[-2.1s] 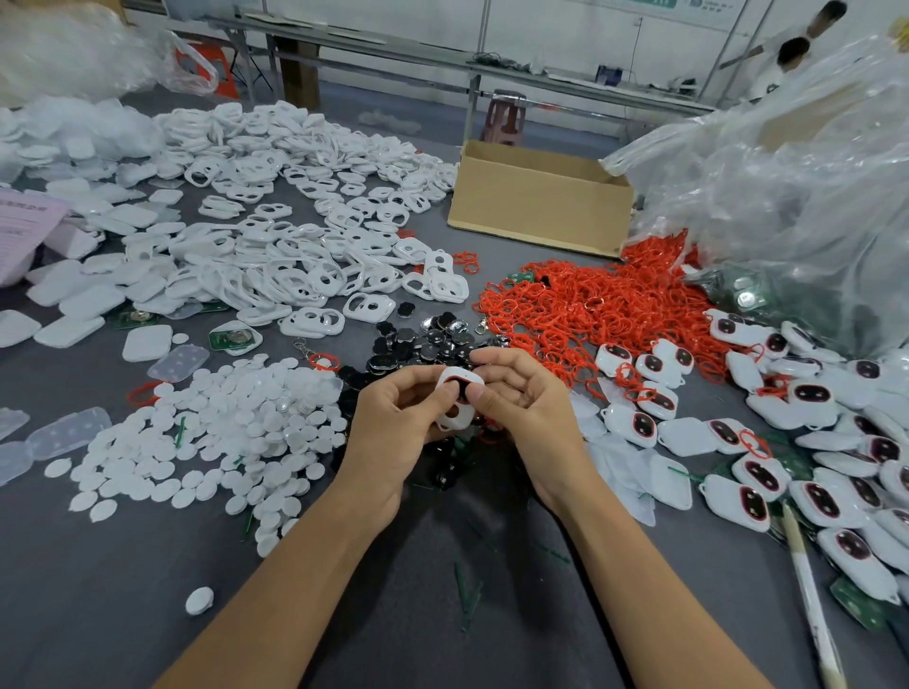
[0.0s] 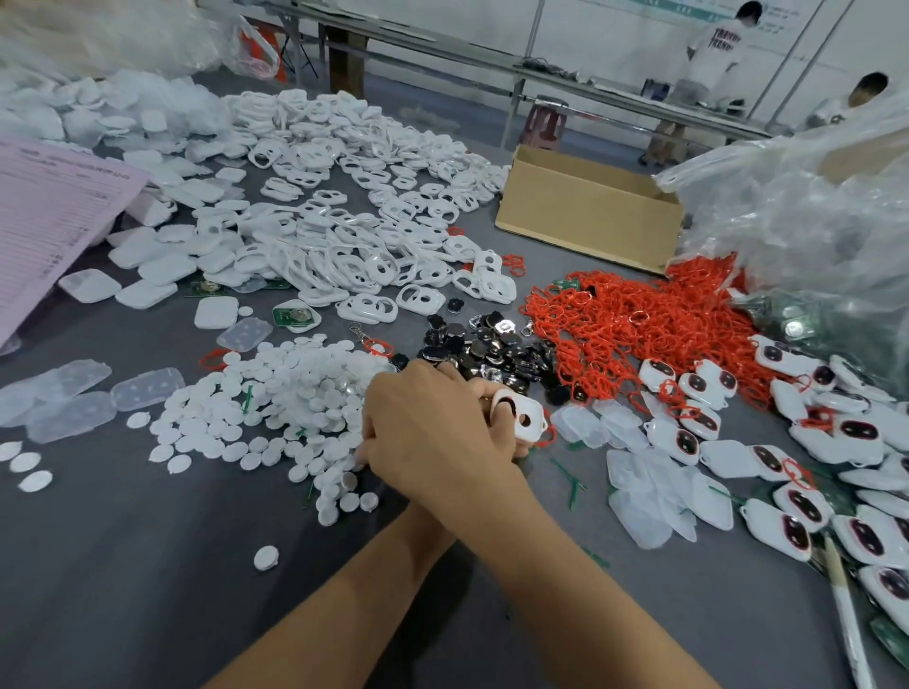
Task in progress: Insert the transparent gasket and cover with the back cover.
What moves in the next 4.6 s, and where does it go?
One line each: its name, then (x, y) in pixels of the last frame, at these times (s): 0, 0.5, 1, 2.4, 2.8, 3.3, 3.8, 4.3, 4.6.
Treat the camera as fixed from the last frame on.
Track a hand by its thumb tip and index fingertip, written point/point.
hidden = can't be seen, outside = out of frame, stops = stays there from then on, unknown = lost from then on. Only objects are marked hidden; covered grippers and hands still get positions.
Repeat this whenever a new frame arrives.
white front shell with dark red-rimmed window: hidden hidden (512, 405) (508, 398) (507, 401) (507, 401) (507, 401) (500, 391) (499, 392)
small white round button: hidden hidden (498, 357) (519, 398) (519, 401) (520, 401) (520, 401) hidden hidden
transparent gasket: (574, 423) (574, 423) (574, 423) (574, 423) (574, 423) (584, 413) (615, 419) (508, 382) (501, 389)

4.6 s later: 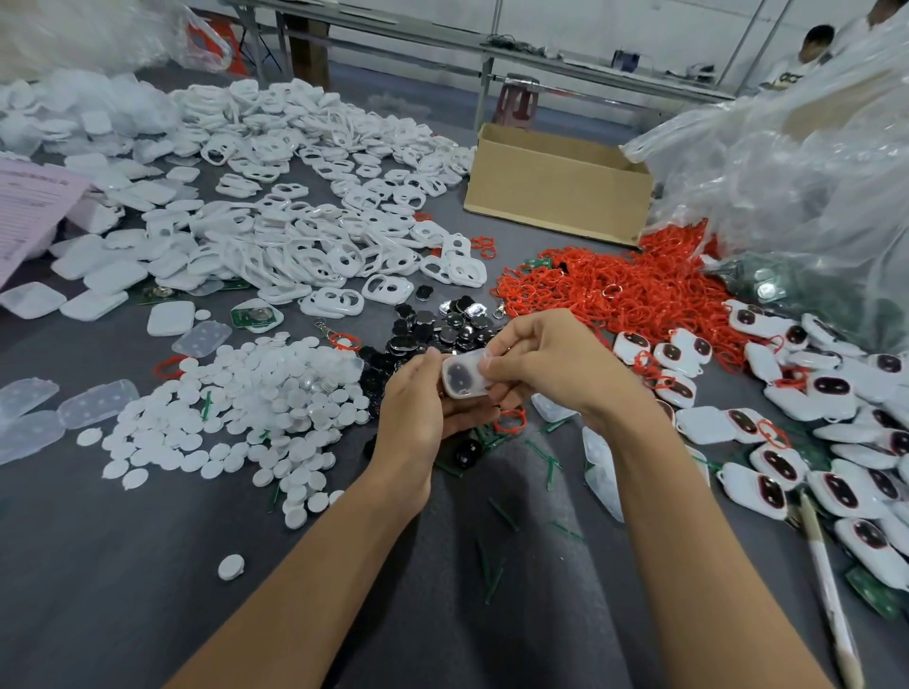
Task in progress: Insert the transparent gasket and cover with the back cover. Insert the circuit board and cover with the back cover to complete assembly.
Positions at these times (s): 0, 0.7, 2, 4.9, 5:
green circuit board: (253, 317) (253, 317) (253, 317) (457, 308) (470, 325)
left hand: (433, 350)/(477, 364) (457, 375)/(469, 365) (454, 369)/(464, 360) (444, 367)/(466, 360) (443, 366)/(463, 363)
right hand: (481, 369)/(489, 368) (492, 334)/(504, 358) (558, 367)/(532, 359) (470, 319)/(449, 295) (476, 336)/(462, 315)

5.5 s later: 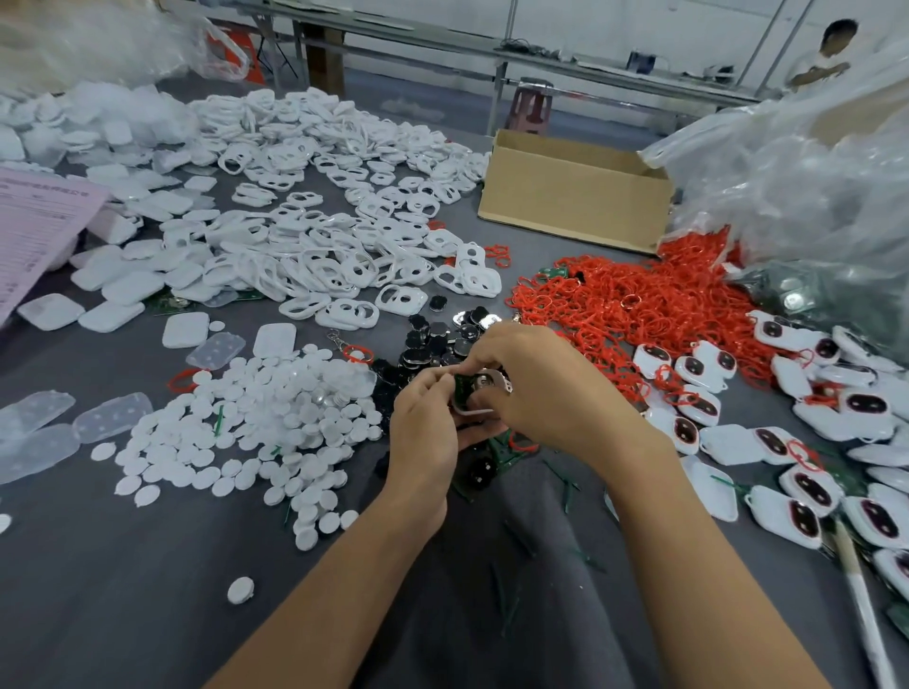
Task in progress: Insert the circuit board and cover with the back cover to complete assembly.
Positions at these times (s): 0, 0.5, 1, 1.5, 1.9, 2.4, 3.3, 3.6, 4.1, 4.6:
left hand: (445, 378)/(480, 373) (449, 378)/(478, 377) (446, 378)/(477, 373) (444, 380)/(475, 375) (441, 376)/(475, 376) (447, 379)/(475, 376) (440, 371)/(476, 374) (440, 372)/(476, 375) (441, 373)/(476, 375) (472, 383)/(477, 374)
right hand: (473, 389)/(456, 372) (482, 387)/(477, 374) (481, 386)/(482, 383) stops

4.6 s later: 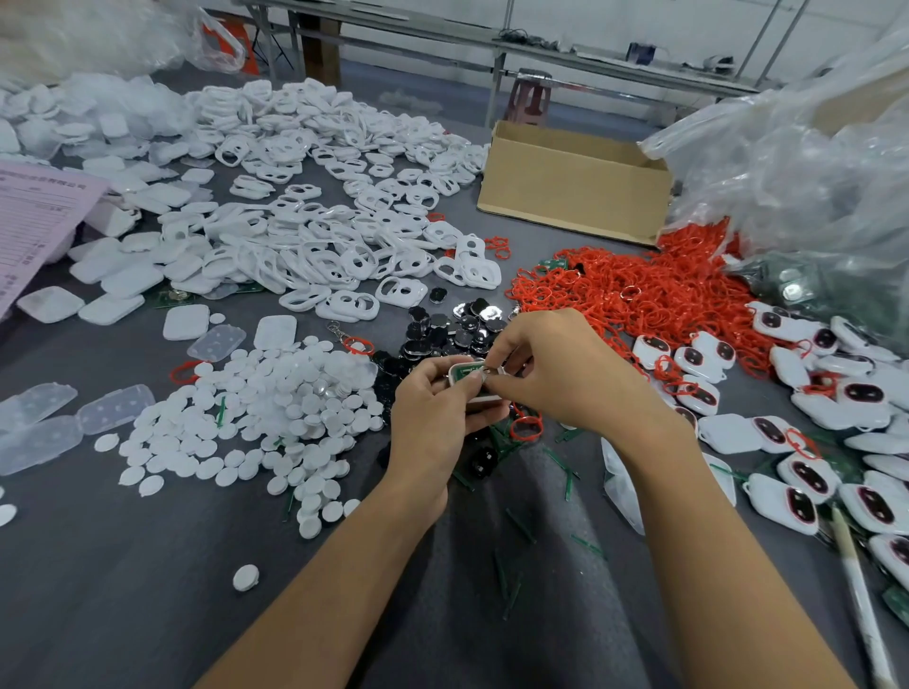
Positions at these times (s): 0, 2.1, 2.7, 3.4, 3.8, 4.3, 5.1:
white front shell with dark red-rimmed window: (476, 388) (484, 374) (492, 375) (493, 375) (490, 382) (495, 389) (487, 384)
green circuit board: (472, 376) (482, 373) (490, 374) (491, 375) (475, 381) hidden hidden
white back cover: (274, 332) (443, 304) (523, 335) (551, 356) (502, 372) (498, 382) (487, 378)
left hand: (473, 374)/(478, 365) (505, 387)/(494, 357) (511, 389)/(494, 358) (505, 398)/(494, 357) (512, 406)/(504, 361) (475, 363)/(502, 372) (479, 367)/(495, 360)
right hand: (483, 373)/(486, 372) (453, 312)/(480, 305) (538, 331)/(554, 325) (544, 374)/(547, 336) (501, 388)/(491, 350) (495, 403)/(479, 360) (484, 384)/(473, 357)

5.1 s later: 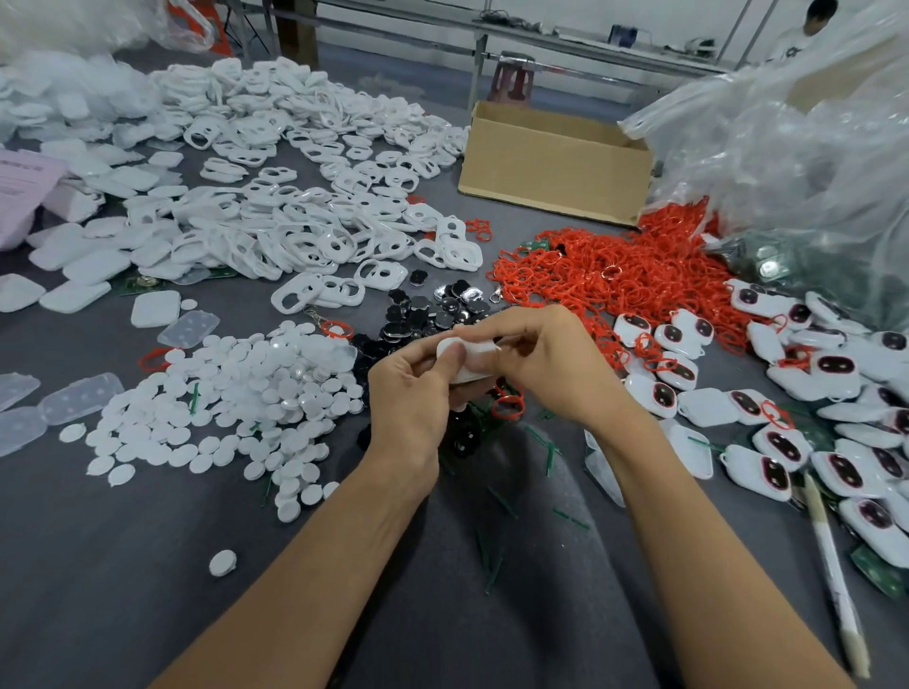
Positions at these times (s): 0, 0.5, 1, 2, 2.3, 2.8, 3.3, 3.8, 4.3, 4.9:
white front shell with dark red-rimmed window: (467, 364) (475, 365) (464, 337) (473, 341) (462, 336) (548, 277) (671, 301) (529, 355) (487, 338) (480, 347)
white back cover: (467, 358) (475, 361) (464, 333) hidden hidden (551, 278) (671, 298) (533, 356) hidden hidden
left hand: (459, 347)/(475, 339) (472, 350)/(486, 339) (461, 346)/(472, 322) (465, 351)/(466, 316) (456, 344)/(460, 311) (421, 315)/(432, 309) (419, 312)/(439, 313) (454, 331)/(477, 329) (472, 360)/(474, 319) (469, 362)/(472, 318)
right hand: (464, 364)/(453, 336) (479, 355)/(480, 346) (471, 350)/(468, 348) (477, 351)/(469, 327) (461, 356)/(454, 318) (520, 290)/(543, 256) (630, 335)/(653, 267) (500, 368)/(503, 326) (479, 353)/(471, 321) (476, 363)/(464, 335)

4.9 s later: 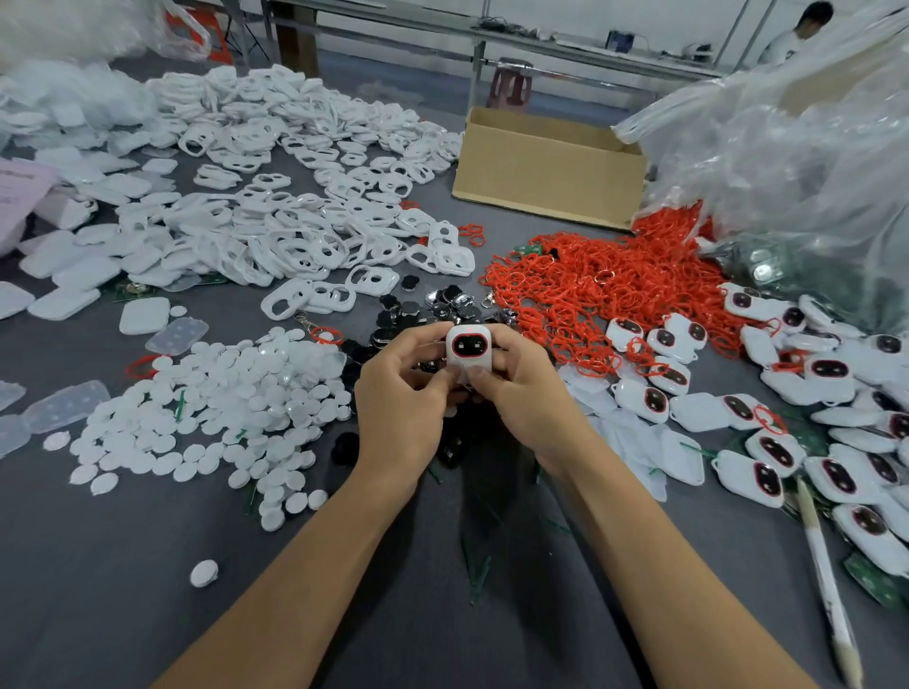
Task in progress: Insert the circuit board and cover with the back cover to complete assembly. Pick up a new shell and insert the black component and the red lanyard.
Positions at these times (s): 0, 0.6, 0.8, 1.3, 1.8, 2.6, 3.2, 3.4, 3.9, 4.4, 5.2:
white front shell with dark red-rimmed window: (469, 352) (475, 342) (475, 358) (539, 403) (527, 441) (529, 453) (528, 434) (527, 428) (548, 403) (507, 387) (508, 399)
left hand: (457, 367)/(460, 323) (402, 364)/(422, 322) (378, 352)/(396, 317) (395, 344)/(414, 324) (398, 336)/(416, 323) (399, 332)/(414, 323) (397, 331)/(414, 323) (393, 328)/(413, 321) (529, 396)/(528, 369) (500, 367)/(507, 359) (493, 367)/(513, 368)
right hand: (465, 368)/(453, 340) (479, 345)/(471, 331) (480, 359)/(460, 310) (510, 408)/(511, 378) (466, 452)/(503, 437) (495, 402)/(522, 442) (495, 408)/(506, 429) (498, 388)/(512, 418) (508, 407)/(533, 380) (487, 400)/(485, 398) (483, 401)/(485, 417)

